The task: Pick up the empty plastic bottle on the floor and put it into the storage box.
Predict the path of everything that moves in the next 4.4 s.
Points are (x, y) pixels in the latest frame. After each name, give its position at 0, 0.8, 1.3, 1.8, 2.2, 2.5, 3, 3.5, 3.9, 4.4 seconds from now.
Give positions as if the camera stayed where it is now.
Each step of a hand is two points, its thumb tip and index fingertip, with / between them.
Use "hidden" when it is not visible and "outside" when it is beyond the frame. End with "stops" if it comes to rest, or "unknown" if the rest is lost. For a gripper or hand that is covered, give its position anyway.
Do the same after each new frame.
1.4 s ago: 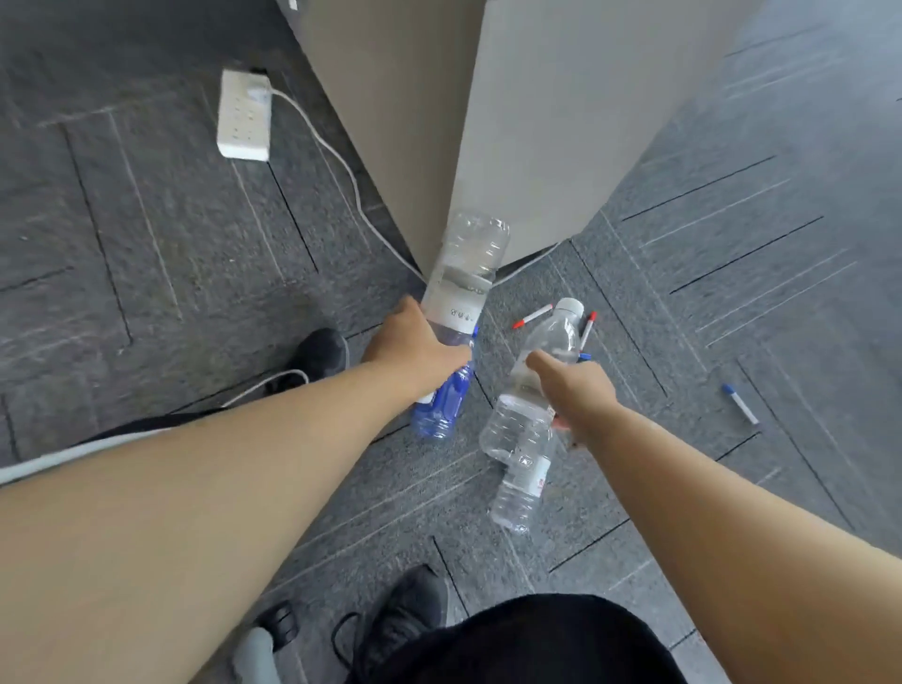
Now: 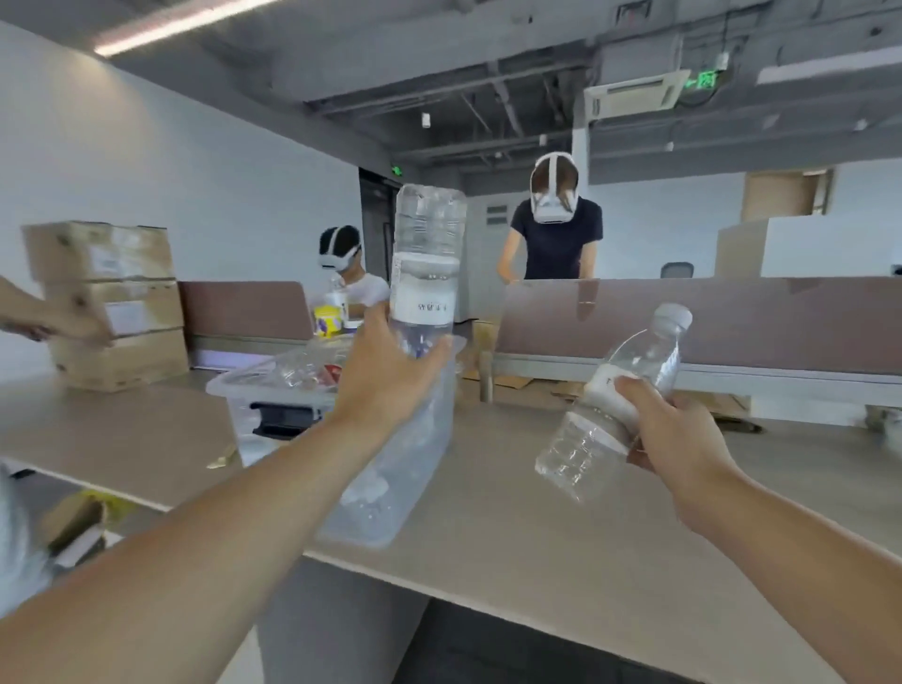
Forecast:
clear bottle with white label: (426, 275) (327, 311) (305, 338) (282, 340) hidden hidden hidden hidden hidden hidden
clear bottle with white label: (615, 403) (382, 278) (338, 332) (349, 350) stops
left hand: (449, 333)/(412, 311) (321, 330)/(300, 310) (285, 326)/(277, 316) (262, 316)/(270, 313) (403, 271)/(401, 264) outside unknown
right hand: (613, 381)/(604, 407) (377, 261)/(388, 278) (332, 301)/(356, 319) (373, 312)/(376, 317) (593, 292)/(597, 303) unknown

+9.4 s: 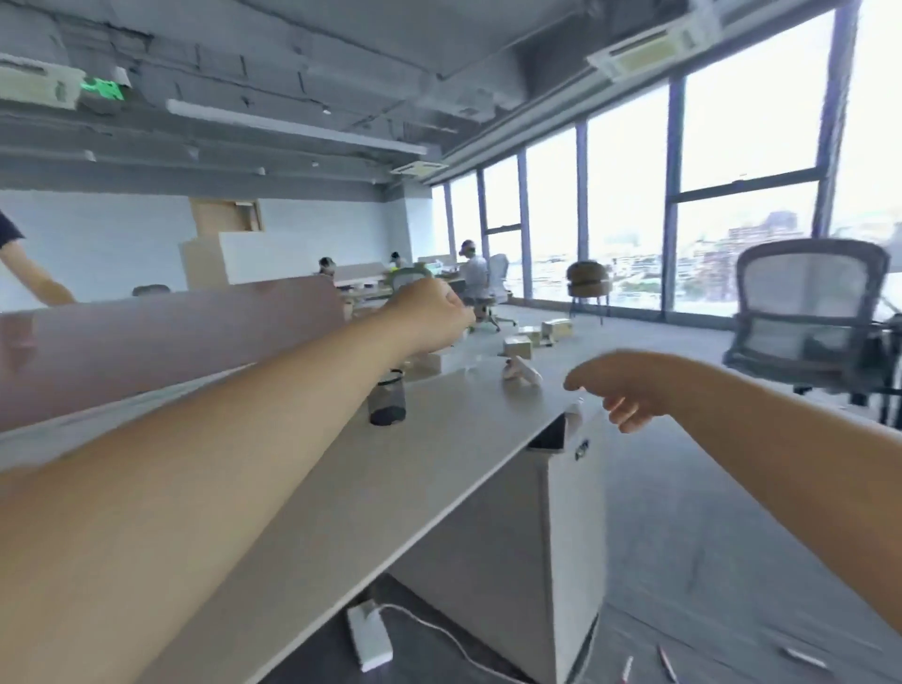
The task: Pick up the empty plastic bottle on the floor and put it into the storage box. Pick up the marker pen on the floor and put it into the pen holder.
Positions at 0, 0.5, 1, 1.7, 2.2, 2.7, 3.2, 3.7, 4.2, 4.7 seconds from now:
red-capped marker: (627, 668) (627, 668) (627, 668) (627, 668) (627, 642) (678, 678) (683, 679) (660, 671) (677, 683) (672, 470)
red-capped marker: (667, 664) (667, 664) (667, 664) (667, 664) (667, 664) (667, 664) (667, 664) (670, 665) (691, 631) (687, 466)
blue-capped marker: hidden outside outside outside outside outside outside (656, 676) outside hidden
black-capped marker: hidden outside outside outside outside (747, 682) (805, 661) (666, 641) (689, 630) (697, 467)
black-capped marker: hidden outside outside outside outside outside (734, 668) (716, 652) (698, 636) (703, 470)
black-capped marker: hidden outside outside outside outside outside outside (663, 670) (680, 680) (610, 578)
left hand: (470, 314)/(467, 326) (691, 555)/(686, 558) (655, 635)/(642, 634) (642, 678)/(623, 660) (625, 654)/(622, 649) outside outside/(678, 683) (676, 676)/outside outside (672, 483)/(677, 479)
right hand: (571, 389)/(590, 395) (834, 669)/(841, 678) outside outside outside outside (803, 672)/outside (670, 651)/(673, 655) (695, 642)/(707, 648) (689, 471)/(694, 479)

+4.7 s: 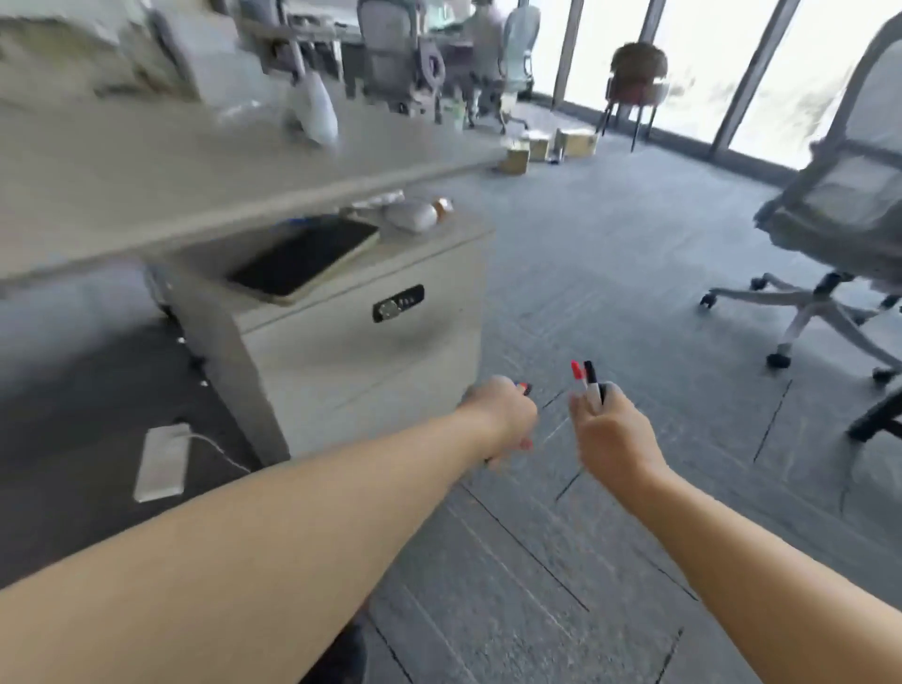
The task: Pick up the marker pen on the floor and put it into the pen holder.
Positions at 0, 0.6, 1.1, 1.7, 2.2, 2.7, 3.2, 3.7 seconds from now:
red-capped marker: (523, 389) hidden outside outside hidden hidden hidden hidden
red-capped marker: (579, 378) outside outside outside outside outside outside outside
black-capped marker: (593, 386) outside outside outside outside outside outside outside
black-capped marker: (603, 394) hidden hidden hidden hidden hidden hidden outside
black-capped marker: (339, 544) hidden outside outside outside outside outside hidden
right hand: (576, 390)/(576, 409) outside outside outside outside outside outside outside

